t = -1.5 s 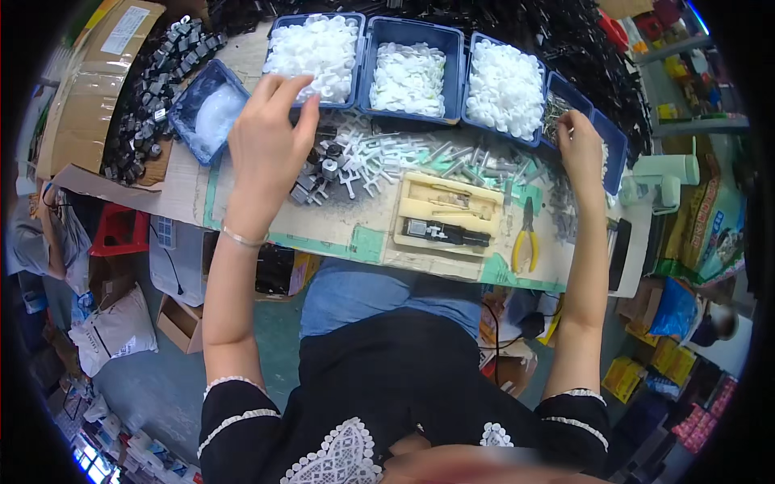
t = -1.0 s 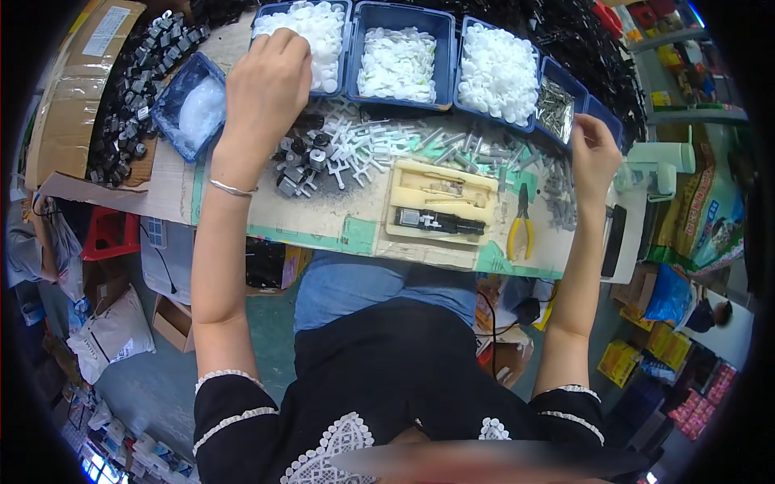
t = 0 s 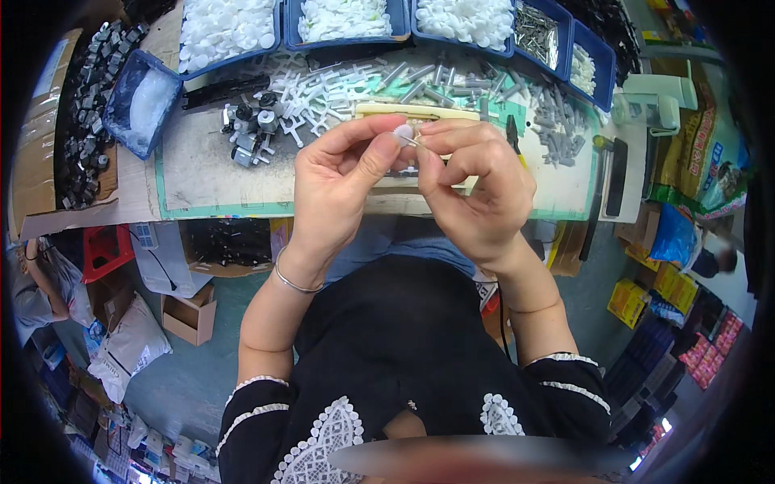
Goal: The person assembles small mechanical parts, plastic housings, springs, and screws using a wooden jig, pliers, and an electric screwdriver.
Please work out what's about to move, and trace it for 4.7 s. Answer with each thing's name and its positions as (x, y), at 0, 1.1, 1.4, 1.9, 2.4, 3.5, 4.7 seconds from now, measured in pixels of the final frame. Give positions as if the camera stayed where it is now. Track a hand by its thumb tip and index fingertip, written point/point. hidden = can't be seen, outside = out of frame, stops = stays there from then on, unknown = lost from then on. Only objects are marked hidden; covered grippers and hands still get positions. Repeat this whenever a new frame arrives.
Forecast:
white plastic gear: (403, 134) (402, 167) (401, 167) (417, 168) (419, 166) (419, 166) hidden
thin metal axle pin: (415, 143) (415, 170) (415, 171) hidden hidden hidden hidden
grey plastic tube: hidden hidden hidden hidden hidden (529, 110) (459, 94)
left hand: (389, 143)/(397, 120) (398, 194)/(402, 170) (400, 194)/(403, 173) (414, 205)/(421, 181) (388, 202)/(401, 177) (297, 133)/(299, 118) (150, 111)/(154, 104)
right hand: (419, 155)/(446, 167) (436, 174)/(439, 168) (432, 176)/(442, 172) (441, 178)/(433, 162) (440, 177)/(441, 162) (536, 120)/(531, 111) (449, 111)/(453, 74)

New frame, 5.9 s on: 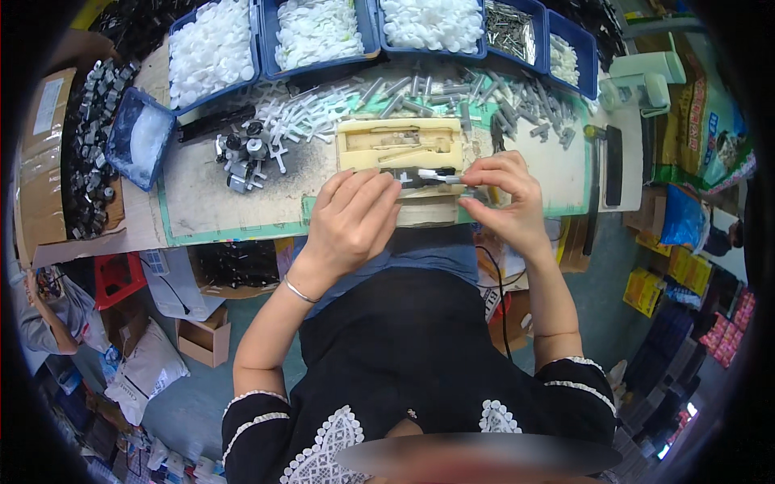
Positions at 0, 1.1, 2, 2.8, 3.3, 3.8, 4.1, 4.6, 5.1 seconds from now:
small hammer with yellow tip: (593, 134) (593, 134) (593, 134) (599, 136) (602, 137) (482, 175) (482, 170) (469, 175) (396, 167)
black housing cover: hidden hidden (332, 119) (382, 161) (405, 174) (420, 174) (422, 173) (423, 170) (398, 167)
white plastic fork link: (429, 175) (408, 177) (408, 177) (408, 177) hidden hidden hidden hidden hidden
left hand: (388, 205)/(397, 186) (317, 116)/(311, 103) (294, 150)/(298, 139) (355, 188)/(357, 163) (382, 193)/(393, 173) (387, 193)/(399, 168) (387, 193)/(399, 170) (394, 192)/(395, 172) (408, 232)/(405, 228)
right hand: (465, 200)/(466, 181) (481, 166)/(489, 146) (382, 113)/(361, 90) (555, 137)/(567, 111) (598, 141)/(606, 130) (494, 182)/(493, 157) (482, 186)/(479, 156) (477, 186)/(472, 162) (417, 181)/(414, 142)

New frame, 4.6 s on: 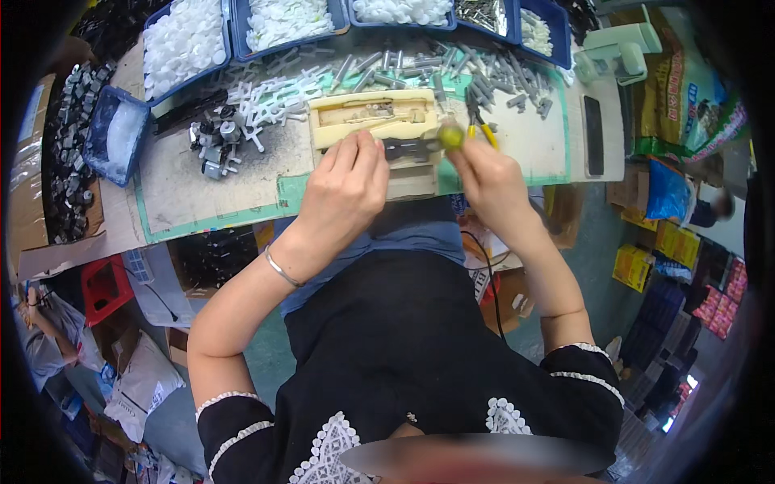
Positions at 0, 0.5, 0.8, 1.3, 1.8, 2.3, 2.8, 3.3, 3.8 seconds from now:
yellow-handled pliers: (477, 122) (477, 122) (477, 122) (477, 122) (477, 122) (469, 119) (512, 108) (401, 177) (461, 166)
small hammer with yellow tip: (446, 139) (375, 125) (363, 150) (325, 137) (575, 112) stops
black housing half with motor: hidden hidden hidden hidden hidden (381, 136) (361, 146) (351, 152) (296, 264)
black housing cover: (400, 149) (374, 148) (374, 148) (374, 148) (374, 148) (372, 134) (353, 146) (351, 152) (296, 263)
left hand: (370, 166)/(370, 146) (388, 208)/(385, 204) (387, 210)/(388, 200) (384, 213)/(389, 202) (389, 203)/(402, 185) (380, 153)/(369, 121) (364, 149)/(371, 126) (348, 155)/(346, 121) (318, 278)/(324, 264)
right hand: (455, 155)/(448, 132) (393, 149)/(387, 110) (380, 168)/(364, 122) (348, 153)/(333, 115) (568, 120)/(579, 122) (459, 147)/(473, 139) (511, 162)/(498, 175) (402, 225)/(418, 216) (459, 202)/(472, 199)

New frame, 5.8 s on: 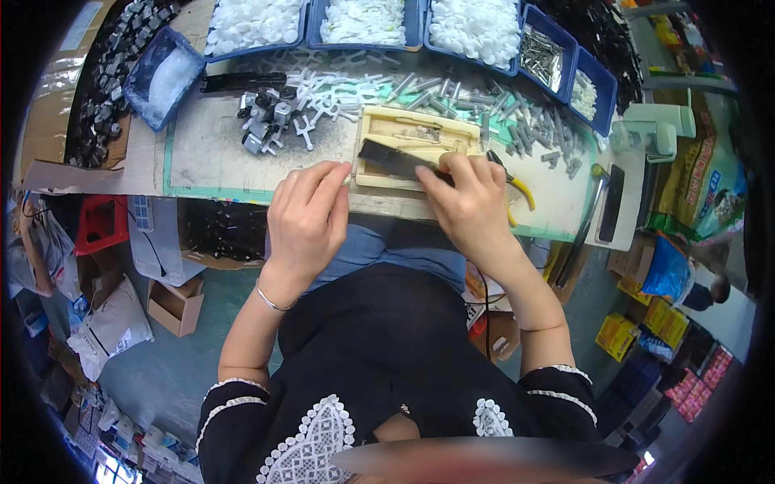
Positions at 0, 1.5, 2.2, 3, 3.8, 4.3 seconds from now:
black housing half: (402, 162) (399, 182) (412, 169) stops
small electric motor: hidden (357, 169) (388, 166) (378, 167) stops
left hand: (339, 187)/(345, 166) (345, 182)/(334, 147) (379, 184)/(384, 167) (464, 77)/(474, 62) (507, 44)/(499, 37) (436, 51)/(444, 52)
right hand: (437, 191)/(429, 177) (369, 190)/(363, 169) (432, 189)/(441, 180) (540, 73)/(547, 66) (520, 53)/(519, 51) (529, 59)/(529, 58)

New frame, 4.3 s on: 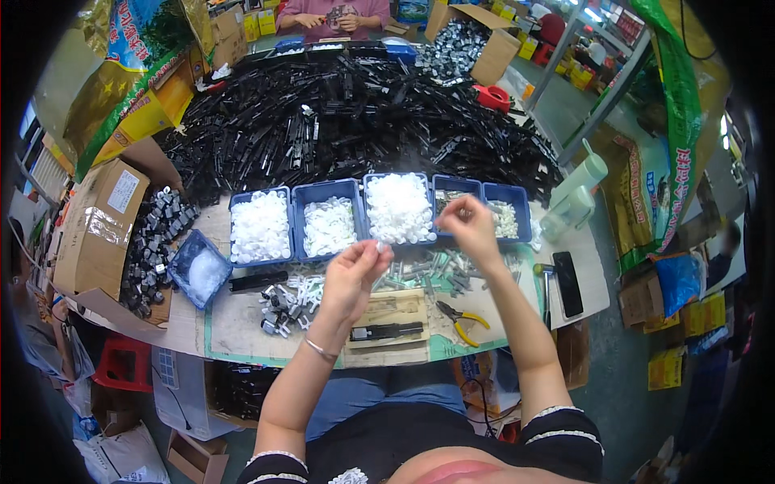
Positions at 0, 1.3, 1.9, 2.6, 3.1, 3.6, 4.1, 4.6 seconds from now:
white plastic gear: (383, 246) (378, 340) (374, 327) stops
thin metal axle pin: (435, 225) (386, 340) hidden hidden hidden hidden hidden hidden
white plastic gear: hidden hidden hidden hidden hidden (387, 291) (395, 343) (383, 334)
thin metal axle pin: hidden hidden hidden hidden (425, 236) (391, 292) (401, 348) hidden
left hand: (374, 246)/(381, 244) (371, 360)/(374, 348) (378, 341)/(373, 336) (319, 222)/(320, 223) (323, 220)/(323, 220) (372, 287)/(382, 283) (388, 349)/(386, 338) (378, 358)/(379, 345)
right hand: (442, 220)/(442, 219) (392, 344)/(393, 337) (391, 322)/(391, 308) (455, 206)/(462, 204) (432, 233)/(434, 229) (395, 299)/(406, 296) (404, 344)/(400, 337) (394, 344)/(393, 336)

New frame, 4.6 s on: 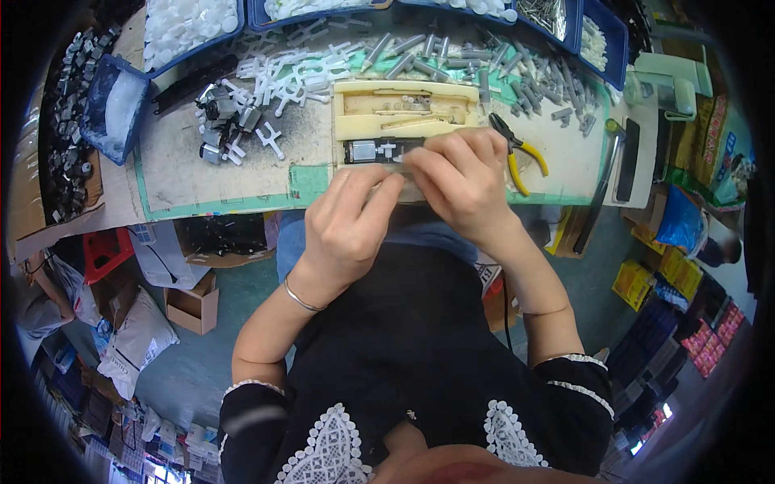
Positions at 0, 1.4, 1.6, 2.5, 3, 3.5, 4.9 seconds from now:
white plastic gear: hidden hidden hidden (399, 116) (416, 169) (425, 153) (405, 149)
thin metal axle pin: hidden hidden hidden (413, 122) (425, 177) hidden hidden
left hand: (389, 199)/(393, 178) (199, 28)/(188, 24) (206, 24)/(197, 24) (363, 123)/(390, 94) (407, 179)/(397, 132) (392, 187)/(395, 157) (270, 149)/(265, 133)
right hand: (416, 176)/(417, 164) (534, 6)/(541, 6) outside/(556, 4) (422, 135)/(469, 145) (437, 181)/(439, 167) (442, 164)/(445, 156) (552, 116)/(554, 108)

